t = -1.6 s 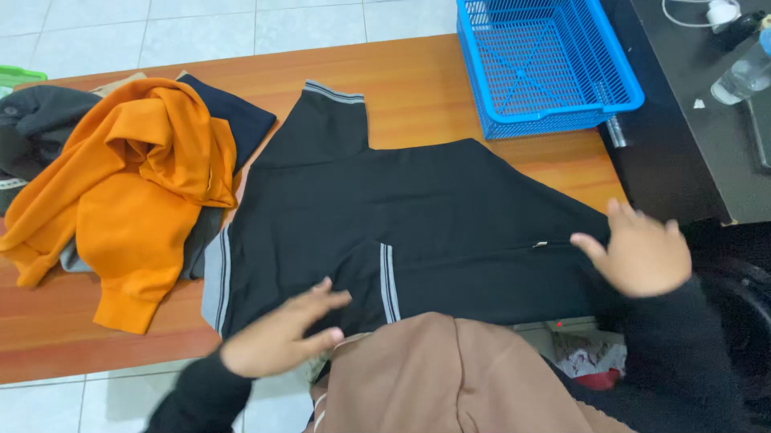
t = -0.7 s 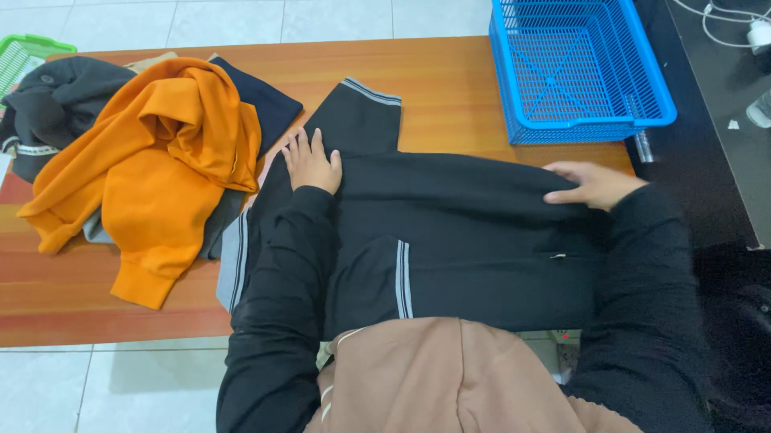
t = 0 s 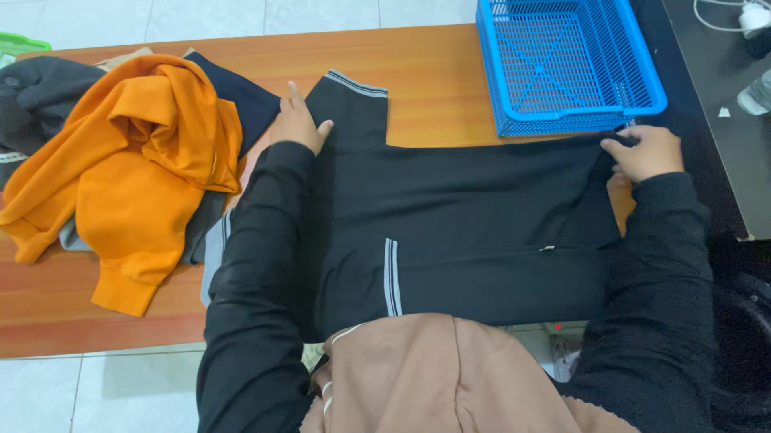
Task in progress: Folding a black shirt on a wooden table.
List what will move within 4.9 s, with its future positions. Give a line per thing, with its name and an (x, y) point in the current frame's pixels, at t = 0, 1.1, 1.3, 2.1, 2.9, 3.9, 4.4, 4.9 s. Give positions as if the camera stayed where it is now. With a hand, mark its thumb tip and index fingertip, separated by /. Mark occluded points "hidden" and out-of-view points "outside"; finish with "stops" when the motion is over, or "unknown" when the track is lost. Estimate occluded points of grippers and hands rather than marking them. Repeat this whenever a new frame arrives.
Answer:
black shirt with striped grey trim: (416, 223) (424, 204) (426, 210) (416, 226) (421, 229) stops
left hand: (332, 124)/(289, 81) (288, 83)/(270, 65) (282, 123)/(269, 108) (227, 240)/(215, 211) (227, 195)/(244, 183) (251, 203)/(248, 178) (256, 211)/(248, 178) (250, 203)/(252, 190)
right hand: (605, 144)/(617, 137) (602, 142)/(601, 135) (602, 154)/(601, 145) (540, 169)/(546, 138) (336, 258)/(333, 244) (384, 227)/(372, 215) (394, 227)/(396, 189) (390, 215)/(386, 191)

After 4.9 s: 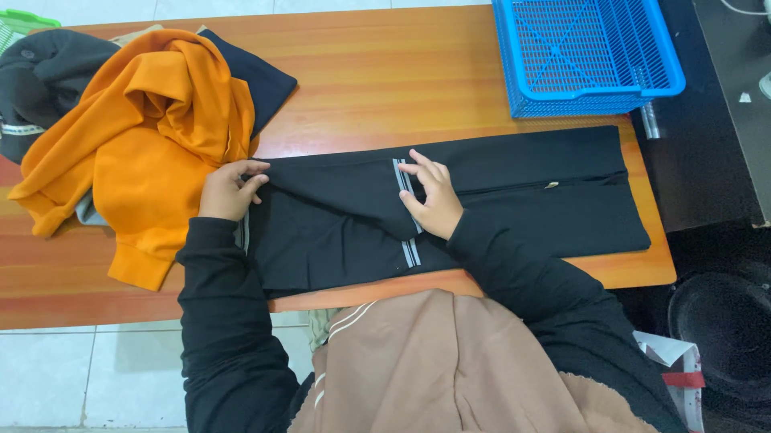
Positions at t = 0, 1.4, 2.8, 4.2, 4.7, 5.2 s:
left hand: (264, 179)/(266, 166) (258, 180)/(259, 161) (257, 180)/(260, 163) (371, 234)/(360, 180) (433, 198)/(431, 152) (433, 166)/(427, 136)
right hand: (404, 191)/(401, 167) (404, 197)/(410, 160) (382, 262)/(362, 219) (622, 196)/(620, 174) (523, 161)/(534, 122) (438, 180)/(440, 143)

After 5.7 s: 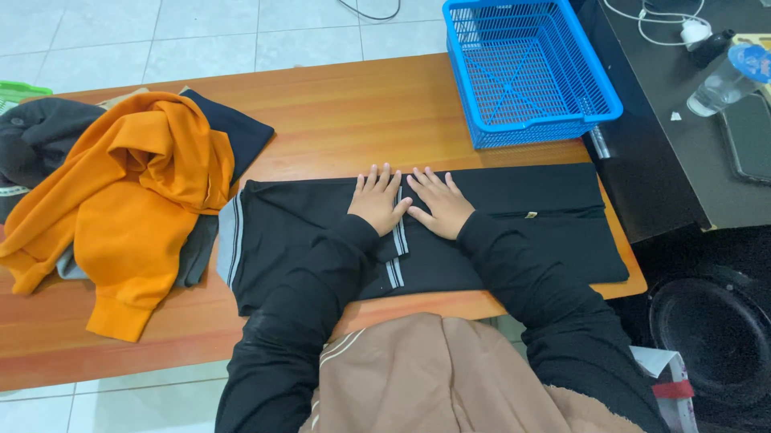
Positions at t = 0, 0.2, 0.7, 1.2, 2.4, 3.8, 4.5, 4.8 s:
left hand: (409, 201)/(397, 171) (408, 202)/(397, 172) (408, 202)/(397, 172) (409, 201)/(408, 169) (396, 188)/(406, 178) stops
right hand: (410, 212)/(410, 177) (411, 212)/(410, 177) (411, 212)/(410, 178) (411, 212)/(410, 177) (407, 217)/(402, 207) (408, 231)/(400, 218) stops

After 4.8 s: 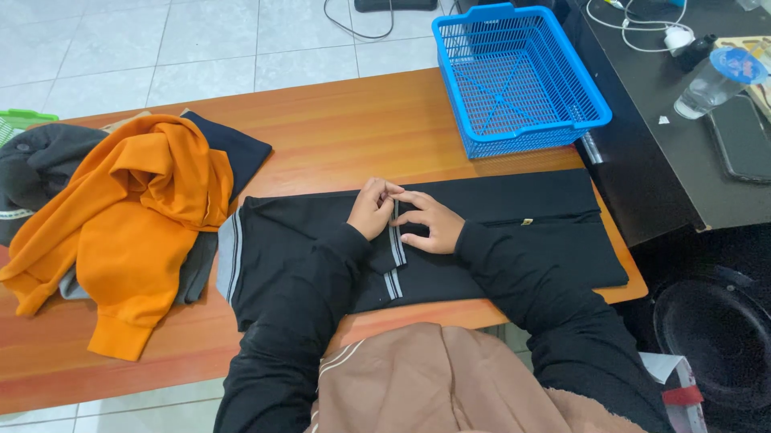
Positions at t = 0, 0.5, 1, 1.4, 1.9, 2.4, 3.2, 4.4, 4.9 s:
left hand: (391, 197)/(399, 192) (392, 197)/(401, 188) (395, 196)/(394, 190) (392, 200)/(387, 198) (391, 201)/(384, 199) (388, 201)/(382, 199) (385, 195)/(374, 197) (380, 197)/(375, 198) (388, 194)/(385, 192)
right hand: (405, 240)/(395, 226) (407, 232)/(399, 220) (427, 199)/(409, 201) (428, 203)/(408, 213) (428, 202)/(406, 215) (418, 219)/(400, 224) (404, 250)/(391, 233) stops

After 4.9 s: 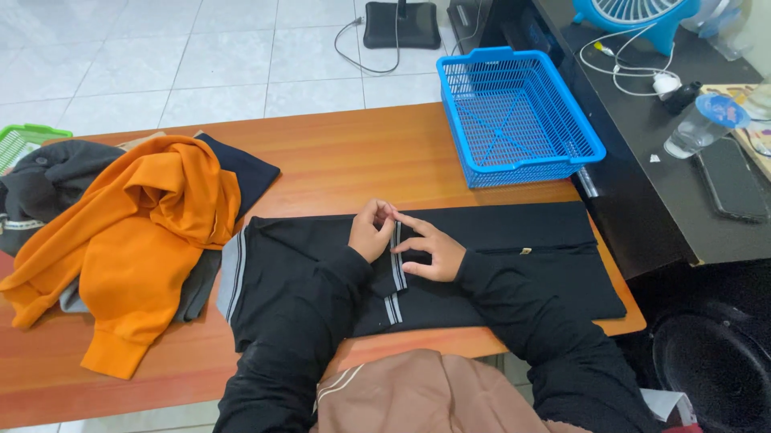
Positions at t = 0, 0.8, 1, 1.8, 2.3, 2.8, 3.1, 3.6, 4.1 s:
right hand: (407, 268)/(396, 251) (413, 252)/(399, 242) (413, 252)/(400, 243) (413, 257)/(400, 245) (419, 247)/(404, 242) (419, 244)/(406, 242) (419, 244)/(406, 242) (420, 244)/(406, 242) (412, 261)/(400, 252)

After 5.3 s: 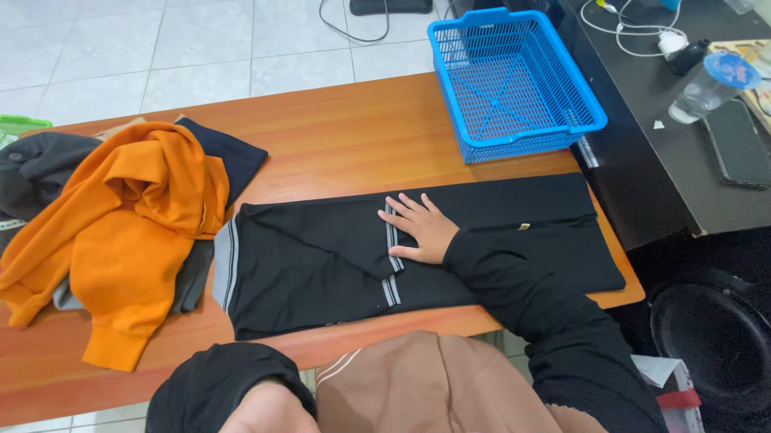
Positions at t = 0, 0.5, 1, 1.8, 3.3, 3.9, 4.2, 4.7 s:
right hand: (391, 253)/(381, 213) (390, 254)/(380, 212) (394, 247)/(392, 199) (481, 218)/(496, 183) (414, 218)/(405, 198) (408, 235)/(396, 204) (407, 235)/(396, 207) (404, 240)/(393, 210)

